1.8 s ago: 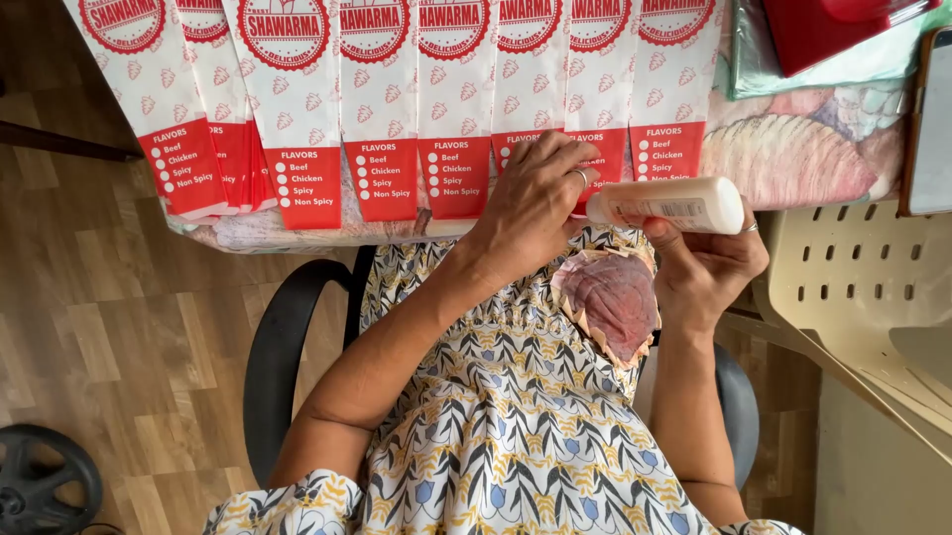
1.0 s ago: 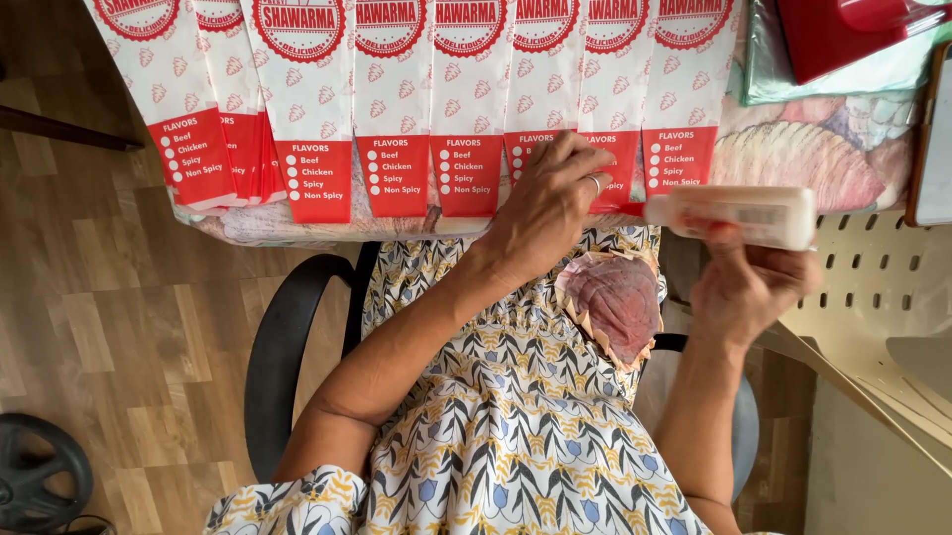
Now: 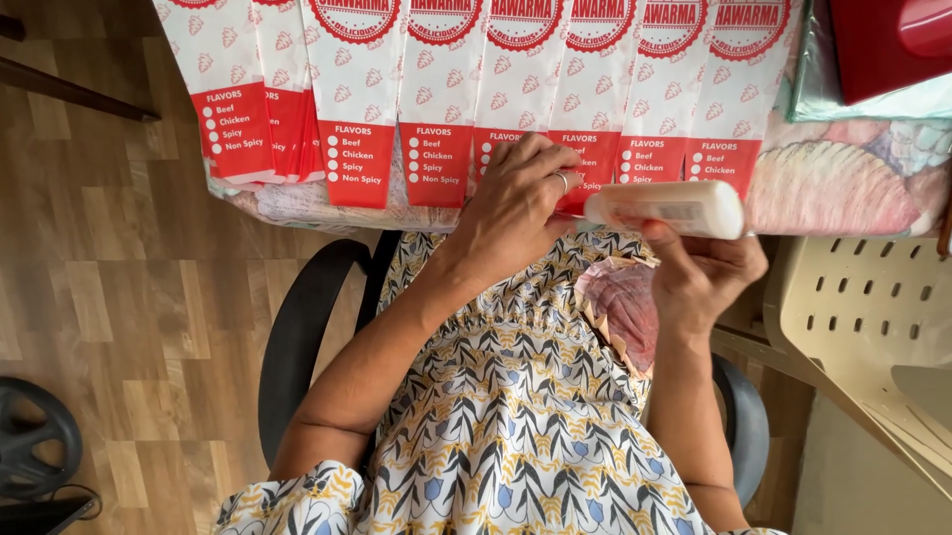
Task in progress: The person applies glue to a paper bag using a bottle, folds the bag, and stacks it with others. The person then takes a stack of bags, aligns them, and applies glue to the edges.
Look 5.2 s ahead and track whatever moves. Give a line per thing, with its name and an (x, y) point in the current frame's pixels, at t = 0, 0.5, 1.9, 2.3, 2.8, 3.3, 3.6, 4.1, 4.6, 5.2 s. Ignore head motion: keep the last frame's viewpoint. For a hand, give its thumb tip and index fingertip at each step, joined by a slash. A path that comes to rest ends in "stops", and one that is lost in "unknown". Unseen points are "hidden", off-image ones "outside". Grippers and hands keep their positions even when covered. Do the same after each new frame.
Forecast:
glue bottle with red tip: (663, 208) (658, 208) (650, 203) (581, 198) (602, 197) (495, 180) (575, 183) (540, 189) (460, 179) (428, 181)
left hand: (568, 225)/(576, 186) (570, 196)/(577, 174) (502, 200)/(508, 185) (488, 191)/(505, 189) (435, 184)/(434, 171) (421, 221)/(424, 186) (428, 199)/(429, 183) (412, 186)/(429, 184) (368, 212)/(359, 176) (357, 218)/(352, 177)
right hand: (652, 239)/(695, 212) (647, 224)/(678, 249) (643, 222)/(686, 193) (573, 225)/(608, 193) (599, 218)/(631, 213) (509, 206)/(536, 166) (580, 207)/(613, 170) (535, 212)/(565, 175) (462, 200)/(491, 180) (429, 204)/(447, 186)

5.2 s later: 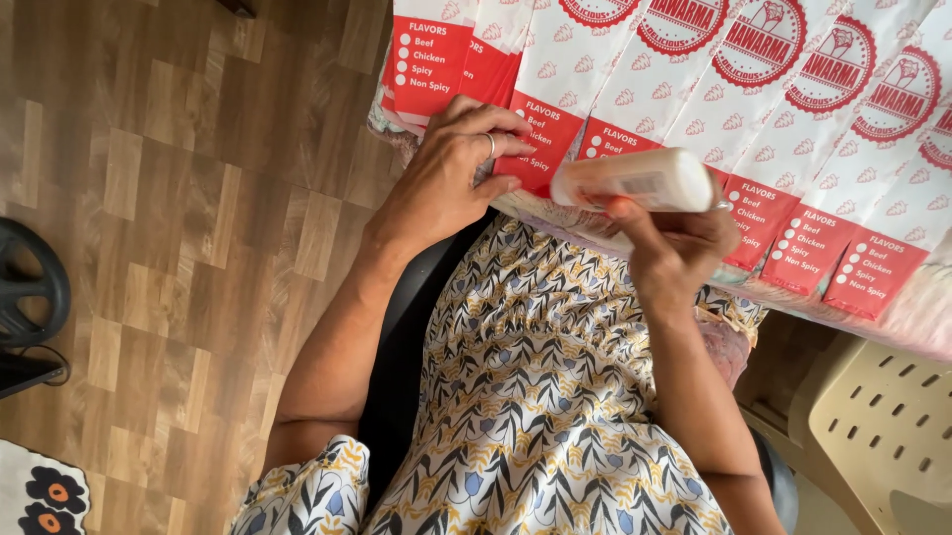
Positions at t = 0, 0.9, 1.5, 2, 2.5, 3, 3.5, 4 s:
glue bottle with red tip: (632, 181) (859, 222) outside outside stops
left hand: (520, 192)/(535, 151) (510, 147)/(544, 141) (836, 292)/(885, 286) (843, 308)/(872, 299) (854, 300)/(840, 305) (835, 296)/(856, 292) (847, 293)/(861, 286) (779, 285)/(808, 273)
right hand: (612, 203)/(632, 191) (899, 250)/(891, 238) outside (949, 329)/(942, 322) (931, 310)/(938, 321) (939, 303)/outside (944, 306)/outside (847, 290)/(864, 279)

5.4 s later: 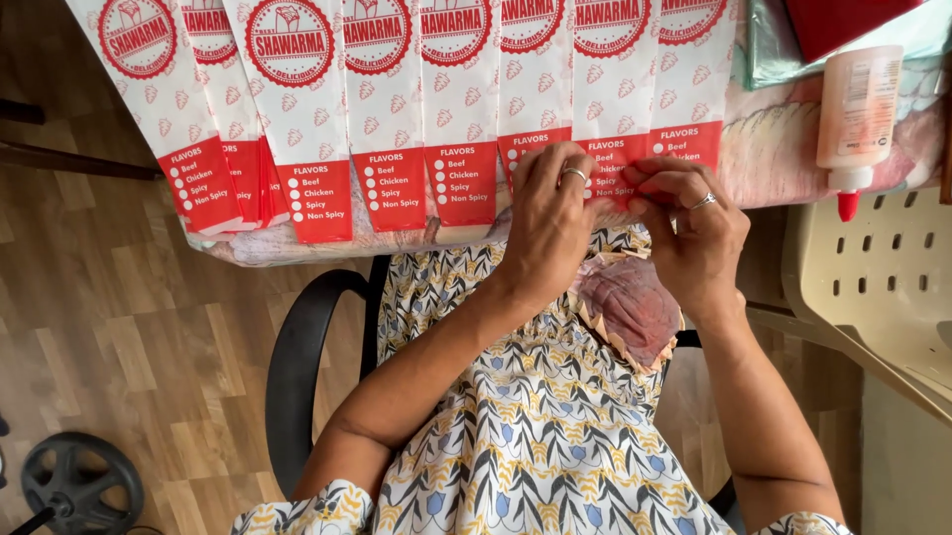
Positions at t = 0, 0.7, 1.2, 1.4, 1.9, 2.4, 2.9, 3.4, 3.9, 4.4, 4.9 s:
bunch of red and white shawarma paper bags: (494, 86) (493, 88) (496, 93) (497, 95) (495, 94) (489, 90) (481, 92) (485, 98) (486, 96) (482, 94) (477, 94)
left hand: (606, 203)/(593, 177) (521, 226)/(529, 209) (523, 223)/(521, 223) (526, 214)/(516, 217) (510, 210)/(514, 204) (512, 234)/(525, 222) (450, 233)/(451, 221) (449, 220)/(437, 226) (433, 221)/(427, 213) (434, 231)/(442, 217) (375, 243)/(370, 224)
right hand: (625, 189)/(638, 187) (547, 217)/(543, 206) (552, 211)/(555, 216) (550, 204)/(567, 214) (545, 203)/(555, 197) (557, 207)/(555, 197) (467, 231)/(463, 224) (457, 215)/(470, 222) (459, 214)/(460, 205) (471, 215)/(455, 203) (392, 238)/(379, 223)

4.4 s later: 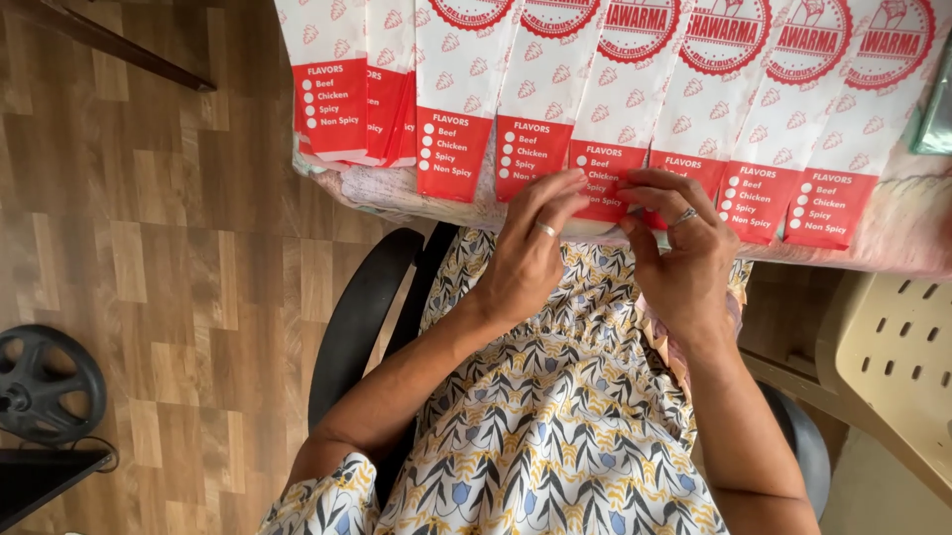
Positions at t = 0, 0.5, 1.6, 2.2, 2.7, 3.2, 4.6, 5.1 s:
left hand: (565, 218)/(587, 205) (504, 215)/(510, 195) (493, 194)/(493, 184) (488, 211)/(500, 199) (432, 203)/(424, 183) (419, 193)/(421, 196) (426, 172)/(446, 157) (492, 220)/(513, 214)
right hand: (623, 211)/(620, 195) (536, 215)/(533, 196) (534, 204)/(540, 195) (538, 203)/(536, 178) (450, 207)/(453, 193) (456, 197)/(461, 201) (488, 189)/(473, 171) (731, 320)/(751, 309)

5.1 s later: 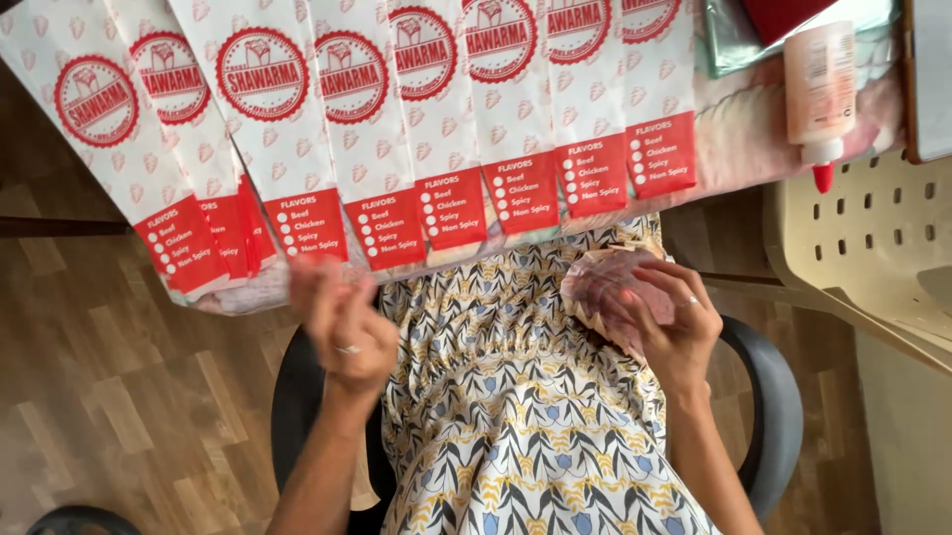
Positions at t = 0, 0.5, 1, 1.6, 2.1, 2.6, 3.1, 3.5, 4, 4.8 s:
bunch of red and white shawarma paper bags: (469, 104) (469, 104) (469, 104) (469, 104) (469, 104) (469, 93) (449, 91) (470, 82) (414, 67) (443, 65)
pink cloth rag: (613, 294) (634, 294) (626, 293) (625, 291) (629, 294) (620, 297) stops
left hand: (353, 290)/(368, 278) (621, 314)/(605, 293) (575, 290)/(597, 287) (599, 302)/(598, 289) (559, 310)/(575, 305) (404, 157)/(300, 99) (391, 113)/(313, 83) (476, 106)/(404, 50) (366, 65)/(375, 66) (475, 98)/(471, 20)
right hand: (620, 288)/(635, 271) (617, 308)/(648, 315) (658, 327)/(652, 302) (624, 322)/(642, 316) (702, 293)/(696, 285) (583, 141)/(649, 68) (538, 116)/(583, 50) (464, 144)/(489, 35) (525, 45)/(510, 52) (529, 172)/(603, 76)

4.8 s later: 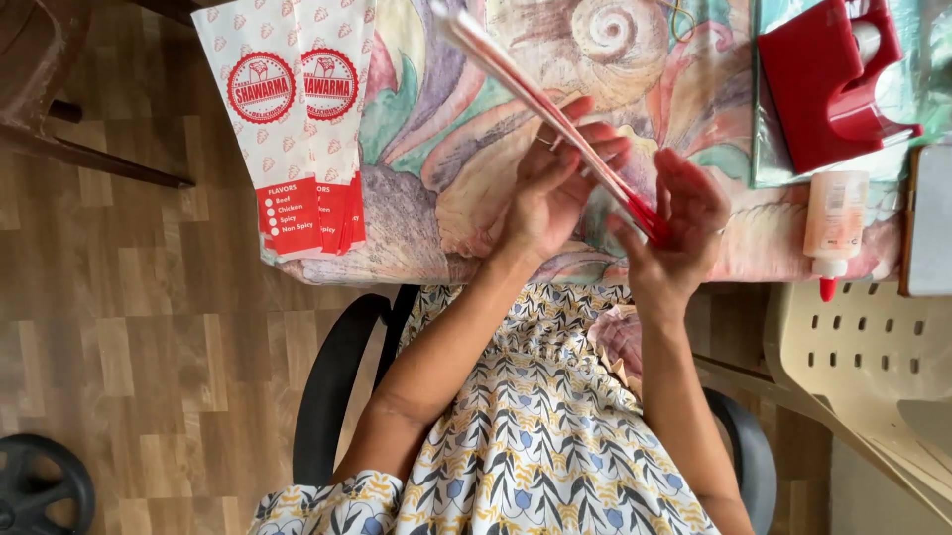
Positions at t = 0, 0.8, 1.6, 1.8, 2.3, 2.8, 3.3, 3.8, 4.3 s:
bunch of red and white shawarma paper bags: (553, 126) (540, 207) (558, 199) (555, 209) (554, 209) (556, 206) (562, 192) (561, 202) (557, 210)
left hand: (582, 160)/(593, 103) (495, 188)/(476, 128) (512, 180)/(495, 129) (511, 184)/(491, 131) (512, 182)/(498, 134) (514, 174)/(495, 138) (513, 171)/(492, 130) (511, 176)/(488, 135) (509, 178)/(490, 137)
right hand: (609, 225)/(689, 169) (687, 251)/(694, 228) (675, 241)/(706, 206) (673, 233)/(704, 208) (700, 216)/(709, 210) (714, 245)/(729, 232) (673, 251)/(688, 251) (659, 288)/(701, 258) (686, 264)/(695, 267)

